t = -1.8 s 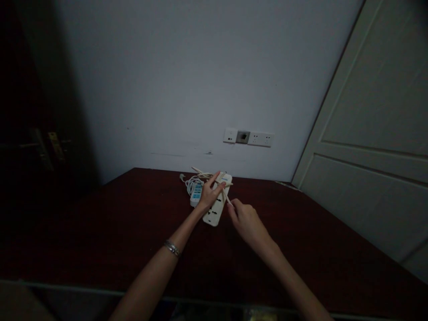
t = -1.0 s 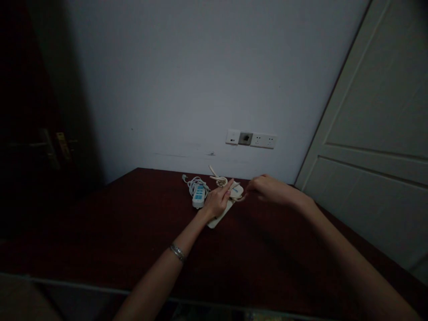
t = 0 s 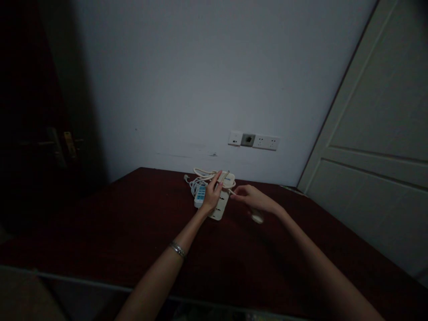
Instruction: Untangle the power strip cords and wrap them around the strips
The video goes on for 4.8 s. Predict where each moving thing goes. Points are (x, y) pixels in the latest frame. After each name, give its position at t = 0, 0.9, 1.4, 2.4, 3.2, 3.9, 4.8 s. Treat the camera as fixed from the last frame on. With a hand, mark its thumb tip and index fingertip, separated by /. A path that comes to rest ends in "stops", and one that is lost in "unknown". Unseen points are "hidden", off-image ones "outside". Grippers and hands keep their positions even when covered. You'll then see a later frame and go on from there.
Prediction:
left hand: (222, 183)/(222, 171) (223, 183)/(224, 172) (220, 178)/(217, 168) (185, 181)/(189, 178) (182, 190)/(187, 189) (183, 192)/(188, 191) (183, 193)/(189, 193)
right hand: (232, 196)/(234, 200) (230, 187)/(232, 197) (230, 192)/(232, 191) (226, 191)/(226, 190) (224, 193)/(227, 194) (250, 201)/(247, 202) (248, 204)/(245, 203)

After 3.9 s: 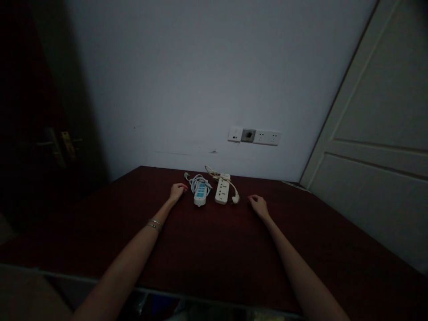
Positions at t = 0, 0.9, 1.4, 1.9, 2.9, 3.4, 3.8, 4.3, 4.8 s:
white power strip with blue sockets and cord: (201, 192) (201, 192) (201, 192) (201, 192) (201, 192) (202, 191) (201, 189) (203, 170) (231, 191)
left hand: (183, 189)/(188, 189) (183, 191)/(189, 190) (181, 188)/(185, 186) (182, 187)/(184, 185) (185, 184)/(183, 182) (209, 198)/(195, 183) (206, 194)/(194, 180) (208, 182)/(196, 160) (230, 204)/(230, 180)
right hand: (251, 198)/(248, 198) (249, 200)/(246, 200) (249, 200)/(246, 200) (249, 200)/(246, 200) (249, 200)/(246, 200) (249, 200)/(246, 200) (250, 198)/(247, 199) (237, 183)/(236, 180) (239, 183)/(238, 179)

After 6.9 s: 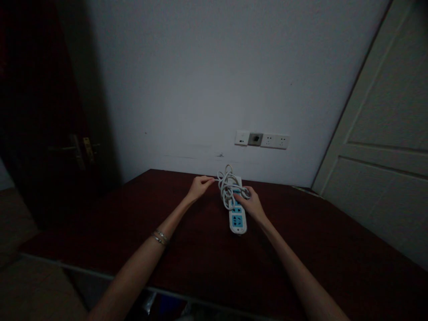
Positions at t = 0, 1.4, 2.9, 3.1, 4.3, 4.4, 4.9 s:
white power strip with blue sockets and cord: (237, 207) (251, 184) (242, 184) (243, 183) (232, 189) (236, 188) (242, 181)
left hand: (214, 180)/(216, 181) (214, 168)/(219, 163) (219, 162)/(221, 165) (219, 162)/(224, 166) (221, 156)/(218, 162) (218, 157)/(216, 162) (216, 162)/(218, 165)
right hand: (234, 194)/(240, 189) (248, 168)/(246, 164) (238, 174)/(243, 167) (240, 175)/(241, 168) (233, 183)/(231, 178) (235, 181)/(233, 176) (241, 174)/(243, 167)

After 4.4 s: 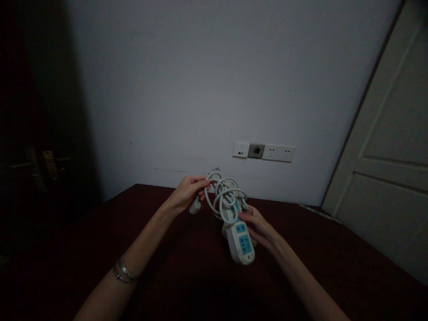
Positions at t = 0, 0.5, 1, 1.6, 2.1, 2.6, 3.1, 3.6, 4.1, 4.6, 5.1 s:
white power strip with blue sockets and cord: (236, 227) (244, 214) (254, 217) (245, 213) (250, 210) (255, 206) (246, 214) (240, 211) (249, 204) (248, 203) (247, 212)
left hand: (212, 183)/(209, 190) (210, 188)/(212, 191) (205, 189)/(209, 190) (210, 177)/(210, 185) (207, 202)/(216, 199) (207, 198)/(214, 176) (205, 182)/(205, 172) (214, 193)/(217, 193) (220, 189)/(224, 187) (226, 197)/(226, 187) (218, 196)/(221, 195)
right hand: (235, 215)/(232, 204) (243, 205)/(245, 190) (249, 205)/(247, 191) (245, 206)/(246, 187) (251, 201)/(250, 187) (257, 200)/(255, 191) (246, 205)/(248, 188) (243, 203)/(247, 183) (251, 199)/(259, 179) (249, 199)/(256, 180) (248, 201)/(252, 187)

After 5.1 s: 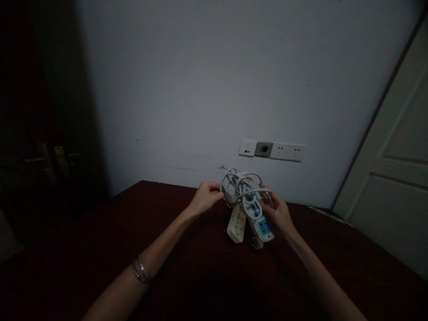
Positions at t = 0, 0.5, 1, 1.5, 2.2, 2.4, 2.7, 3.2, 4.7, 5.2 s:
white power strip with blue sockets and cord: (255, 212) (255, 221) (258, 224) (257, 233) (246, 242) (255, 254) (292, 290) outside (285, 287) (279, 313)
left hand: (225, 194)/(228, 194) (227, 198)/(234, 188) (227, 207)/(230, 201) (211, 171)/(214, 178) (169, 156)/(178, 162) (159, 157)/(164, 168) (135, 155)/(141, 165) (139, 143)/(146, 154) unknown
right hand: (256, 201)/(260, 186) (249, 206)/(249, 200) (251, 210)/(249, 198) (248, 223)/(240, 202) (240, 232)/(228, 219) (251, 241)/(240, 226) (284, 270)/(267, 253) outside/(274, 275) (287, 300)/(265, 263) (269, 294)/(252, 262)

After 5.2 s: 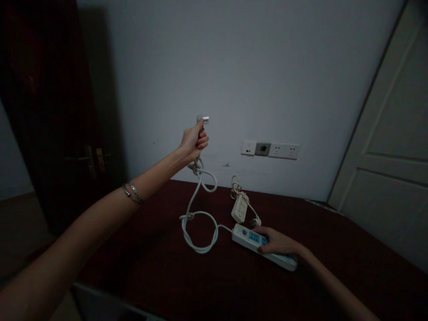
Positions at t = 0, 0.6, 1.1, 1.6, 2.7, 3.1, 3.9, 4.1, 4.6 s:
white power strip with blue sockets and cord: (263, 246) (262, 245) (263, 247) (263, 255) (258, 247) (260, 247) (264, 249) stops
left hand: (202, 116)/(203, 126) (225, 135)/(220, 146) (228, 142)/(226, 153) (254, 162)/(250, 168) (228, 204)/(231, 199) (230, 212)/(230, 198) (233, 207)/(236, 209) (231, 203)/(233, 205) (228, 199)/(229, 202)
right hand: (262, 251)/(250, 233) (261, 251)/(250, 234) (253, 224)/(248, 214) (236, 169)/(234, 171) (256, 183)/(255, 183) (257, 190)/(254, 190) (255, 194)/(257, 195) (250, 196)/(255, 195) (241, 200)/(242, 198)

